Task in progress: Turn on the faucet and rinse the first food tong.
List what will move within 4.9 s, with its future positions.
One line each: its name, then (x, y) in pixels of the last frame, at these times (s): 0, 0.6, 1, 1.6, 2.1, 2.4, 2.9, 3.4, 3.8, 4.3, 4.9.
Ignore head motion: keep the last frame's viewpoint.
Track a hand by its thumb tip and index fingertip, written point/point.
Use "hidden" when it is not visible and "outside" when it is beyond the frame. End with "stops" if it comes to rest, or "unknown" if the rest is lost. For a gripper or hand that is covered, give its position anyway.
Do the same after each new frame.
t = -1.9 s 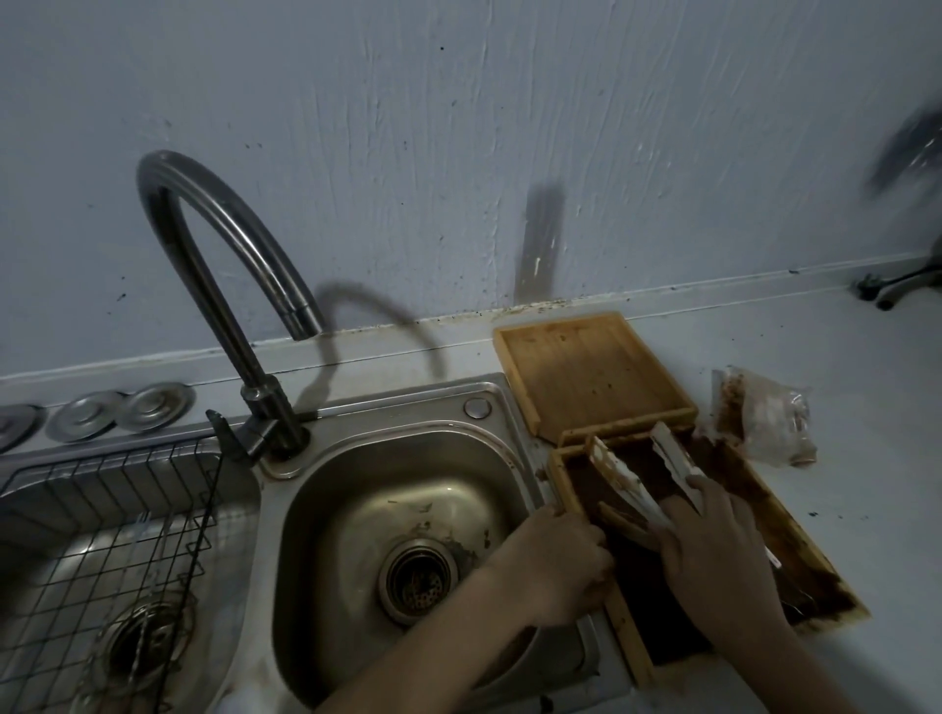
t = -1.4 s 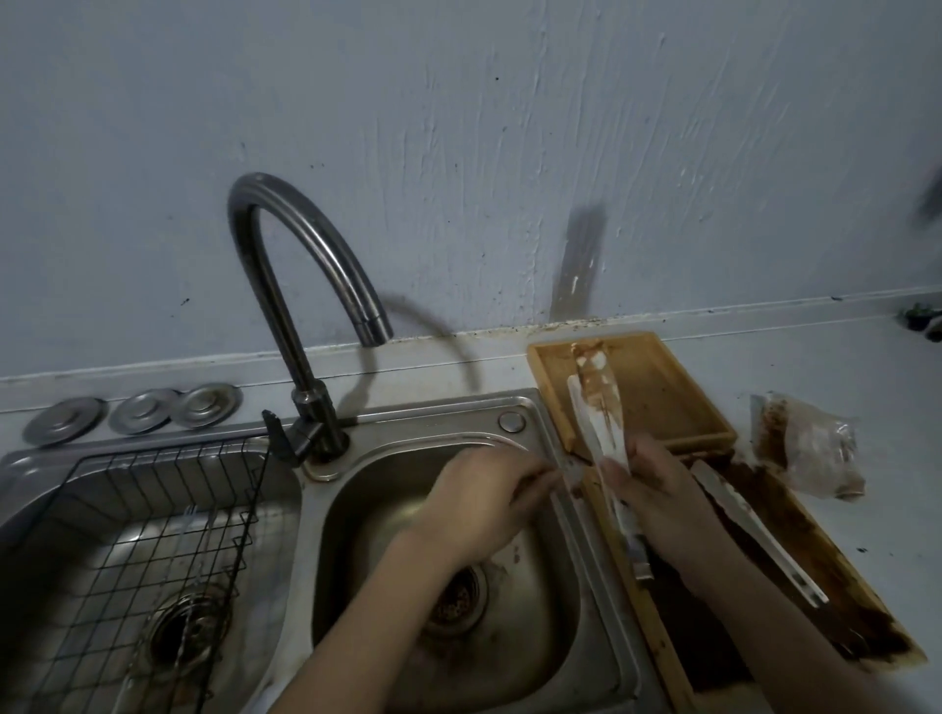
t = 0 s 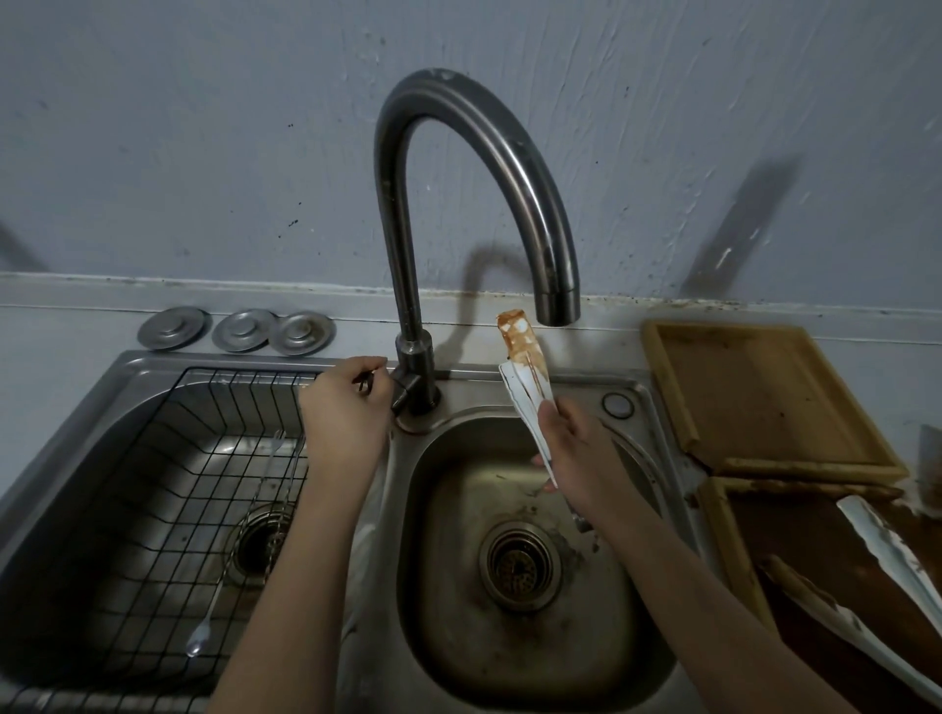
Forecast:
short white food tongs: (539, 412) (538, 409) (528, 410) (508, 429) (512, 433) (541, 439) (478, 438) (489, 470) (471, 482) (460, 494) (468, 474)
metal faucet handle: (377, 384) (374, 391) (398, 392) (385, 396) stops
left hand: (377, 368)/(383, 356) (371, 382)/(382, 372) (419, 407)/(410, 380) (484, 483)/(497, 499) (478, 500)/(511, 481) (502, 502)/(502, 444) (458, 473)/(444, 478) (473, 492)/(442, 499) (452, 501)/(424, 513) (437, 512)/(409, 529) (462, 511)/(442, 525)
right hand: (536, 404)/(527, 417) (536, 398)/(524, 413) (528, 409)/(521, 434) (491, 461)/(499, 436) (492, 454)/(487, 459) (517, 439)/(505, 453) (526, 499)/(518, 467) (544, 486)/(533, 409) (524, 499)/(504, 423) (520, 513)/(496, 432) (487, 487)/(544, 424)

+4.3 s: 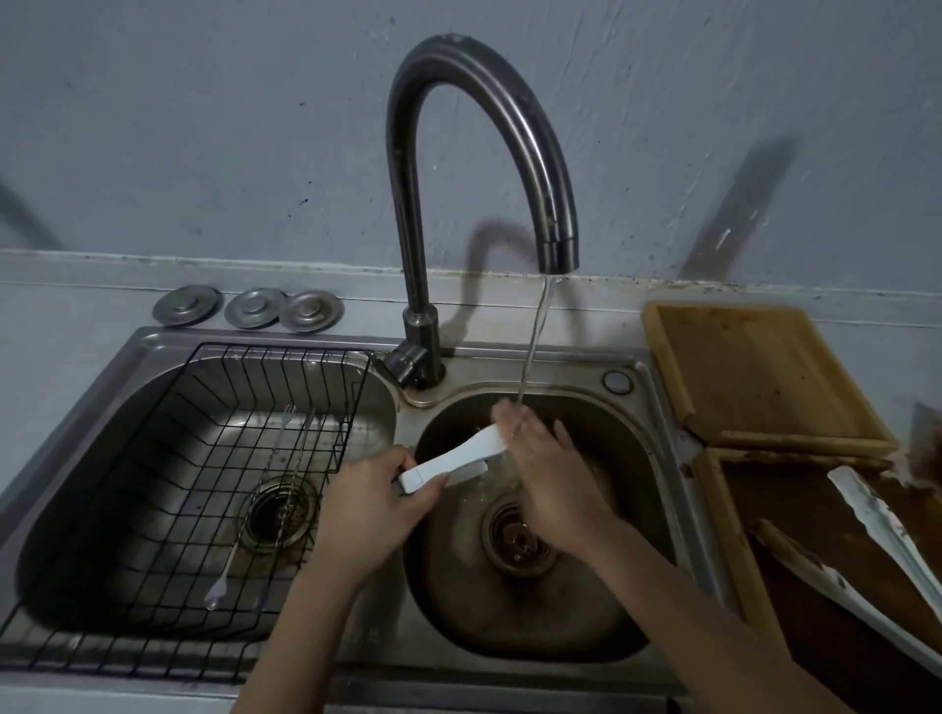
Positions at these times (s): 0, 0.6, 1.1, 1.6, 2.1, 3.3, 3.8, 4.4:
short white food tongs: (464, 458) (472, 438) (490, 411) (504, 400) (490, 443) (531, 394) (539, 424) (517, 451)
left hand: (441, 474)/(415, 489) (465, 471)/(446, 484) (473, 450)/(457, 457) (496, 432)/(481, 446) (459, 432)/(449, 457) (530, 460)/(545, 450) (532, 456)/(527, 445) (529, 442)/(527, 451)
right hand: (521, 479)/(499, 400) (490, 451)/(545, 396) (480, 440)/(571, 372) (501, 415)/(575, 364) (538, 394)/(552, 362) (514, 423)/(516, 426) (559, 435)/(540, 448) (542, 505)/(555, 518)

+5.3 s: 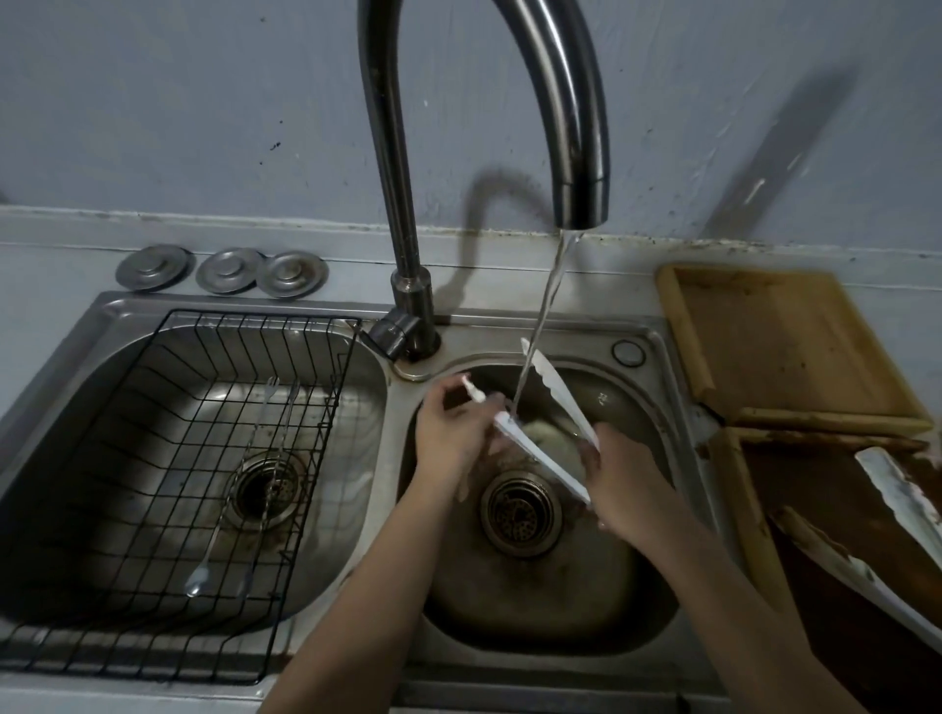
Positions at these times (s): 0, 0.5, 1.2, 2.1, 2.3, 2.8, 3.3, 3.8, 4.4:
short white food tongs: (553, 431) (553, 419) (545, 404) (538, 431) (546, 423) (550, 426) (568, 414) (552, 413) (538, 401)
left hand: (501, 401)/(477, 383) (502, 402)/(475, 378) (457, 370)/(491, 373) (456, 374)/(499, 377) (473, 381)/(498, 370) (460, 367)/(480, 376) (496, 361)/(508, 356) (480, 357)/(496, 353) (483, 355)/(515, 361)
right hand: (576, 434)/(576, 452) (561, 427)/(582, 435) (573, 403)/(597, 448) (555, 451)/(568, 437) (564, 449)/(579, 416) (556, 445)/(569, 406) (567, 435)/(584, 401) (552, 426)/(567, 393) (557, 403)/(575, 409)

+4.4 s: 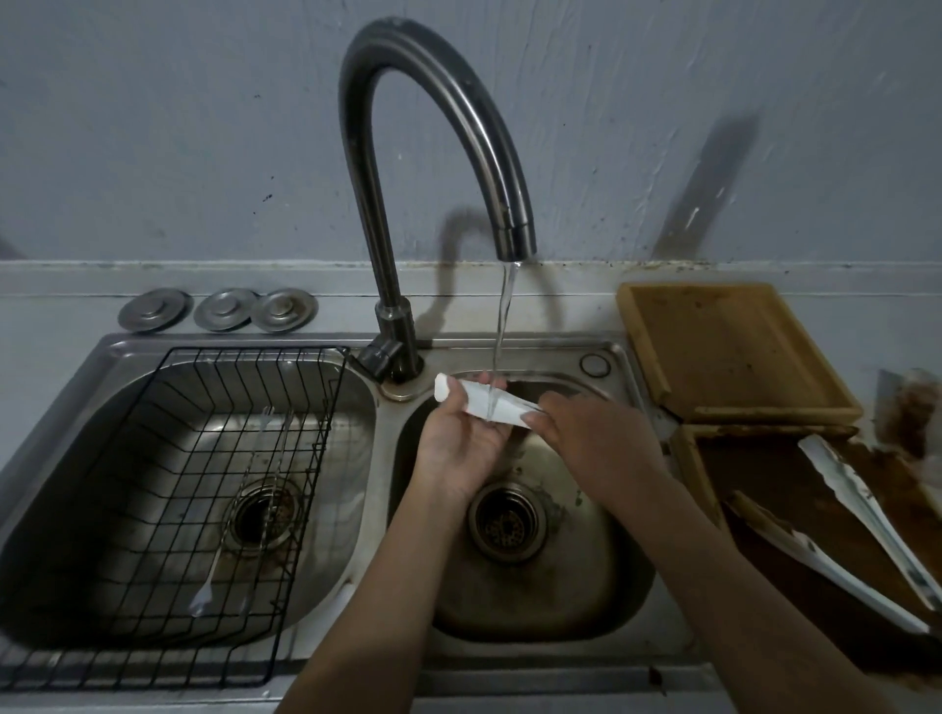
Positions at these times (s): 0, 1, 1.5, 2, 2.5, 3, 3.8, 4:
short white food tongs: (511, 409) (478, 423) (483, 404) (492, 411) (494, 386) (498, 436) (714, 345) (729, 353)
left hand: (460, 371)/(488, 375) (458, 385)/(472, 392) (463, 360)/(476, 371) (447, 351)/(484, 368) (375, 364)/(357, 349) (375, 356)/(358, 343) (614, 377)/(620, 366) (649, 393)/(668, 354)
right hand: (525, 409)/(544, 414) (482, 401)/(480, 402) (490, 436)/(496, 418) (516, 415)/(523, 452) (514, 382)/(512, 431) (498, 451)/(526, 455) (702, 358)/(724, 361) (719, 367)/(753, 354)

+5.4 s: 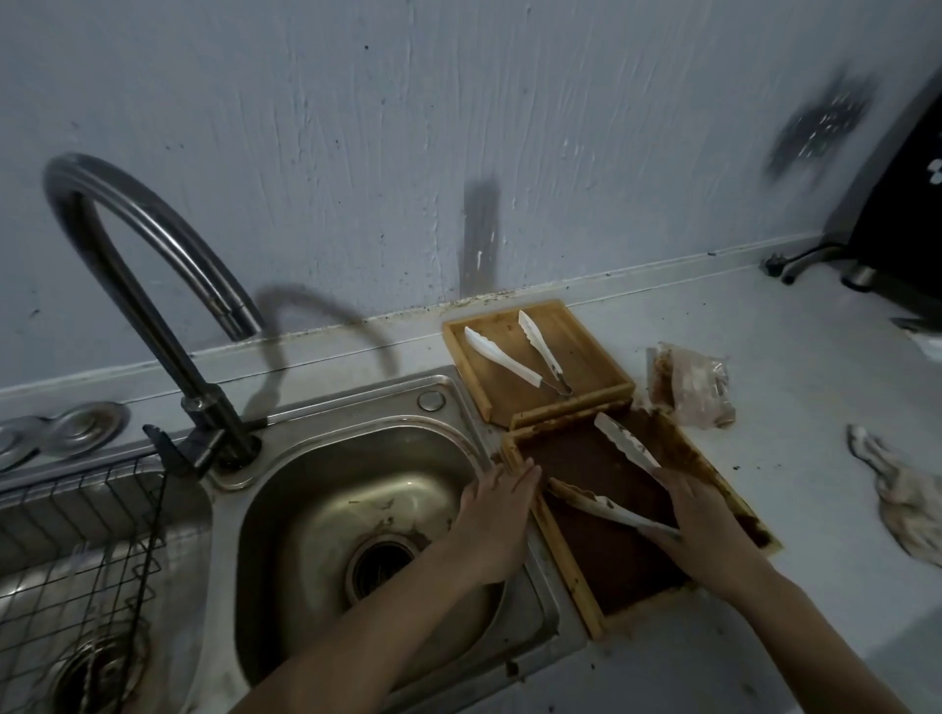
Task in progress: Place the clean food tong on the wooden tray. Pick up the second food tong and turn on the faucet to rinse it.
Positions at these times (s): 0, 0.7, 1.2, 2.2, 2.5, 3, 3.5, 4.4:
long white food tongs: (643, 489) (570, 410) (394, 464) (329, 477) (326, 477) (292, 485) (301, 484) (333, 457)
metal faucet handle: (175, 452) (175, 452) (199, 430) (174, 456) stops
left hand: (515, 529)/(537, 457) (451, 428)/(465, 410) (212, 434)/(208, 411) (154, 446)/(168, 458) (164, 451)/(158, 437) (279, 485)/(322, 484) (313, 485)/(322, 490) (305, 468)/(328, 479)
right hand: (629, 527)/(651, 464) (575, 449)/(601, 408) (407, 442)/(388, 455) (350, 455)/(330, 469) (349, 455)/(325, 472) (318, 449)/(302, 491) (328, 457)/(320, 493) (340, 494)/(359, 472)

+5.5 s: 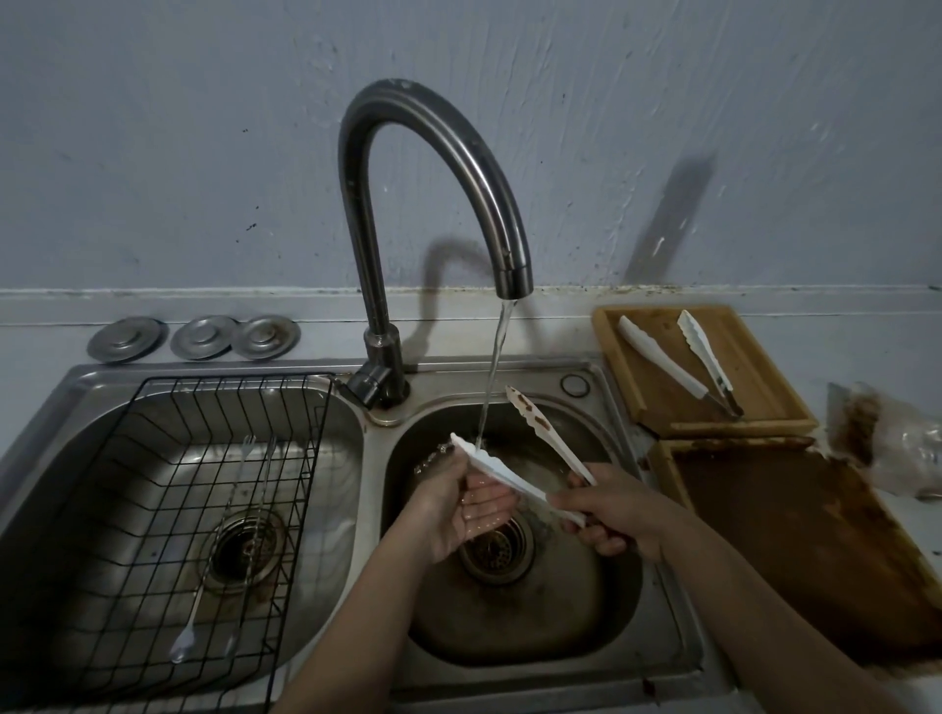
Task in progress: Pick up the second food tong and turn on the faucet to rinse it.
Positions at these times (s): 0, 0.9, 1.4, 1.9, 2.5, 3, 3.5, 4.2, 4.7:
long white food tongs: (539, 465) (539, 452) (530, 456) (512, 458) (502, 437) (472, 405) (499, 460) (527, 472) (522, 467)
left hand: (468, 445)/(508, 483) (458, 431)/(478, 431) (483, 455)/(489, 440) (466, 421)/(476, 417) (490, 425)/(473, 408) (445, 410)/(439, 379) (438, 451)/(430, 436) (465, 478)/(475, 438) (446, 472)/(464, 422)
right hand: (545, 500)/(569, 501) (549, 506)/(565, 491) (542, 508)/(550, 495) (544, 481)/(530, 498) (523, 450)/(511, 472) (498, 428)/(488, 454) (523, 500)/(507, 516) (555, 510)/(532, 528) (554, 502)/(534, 523)

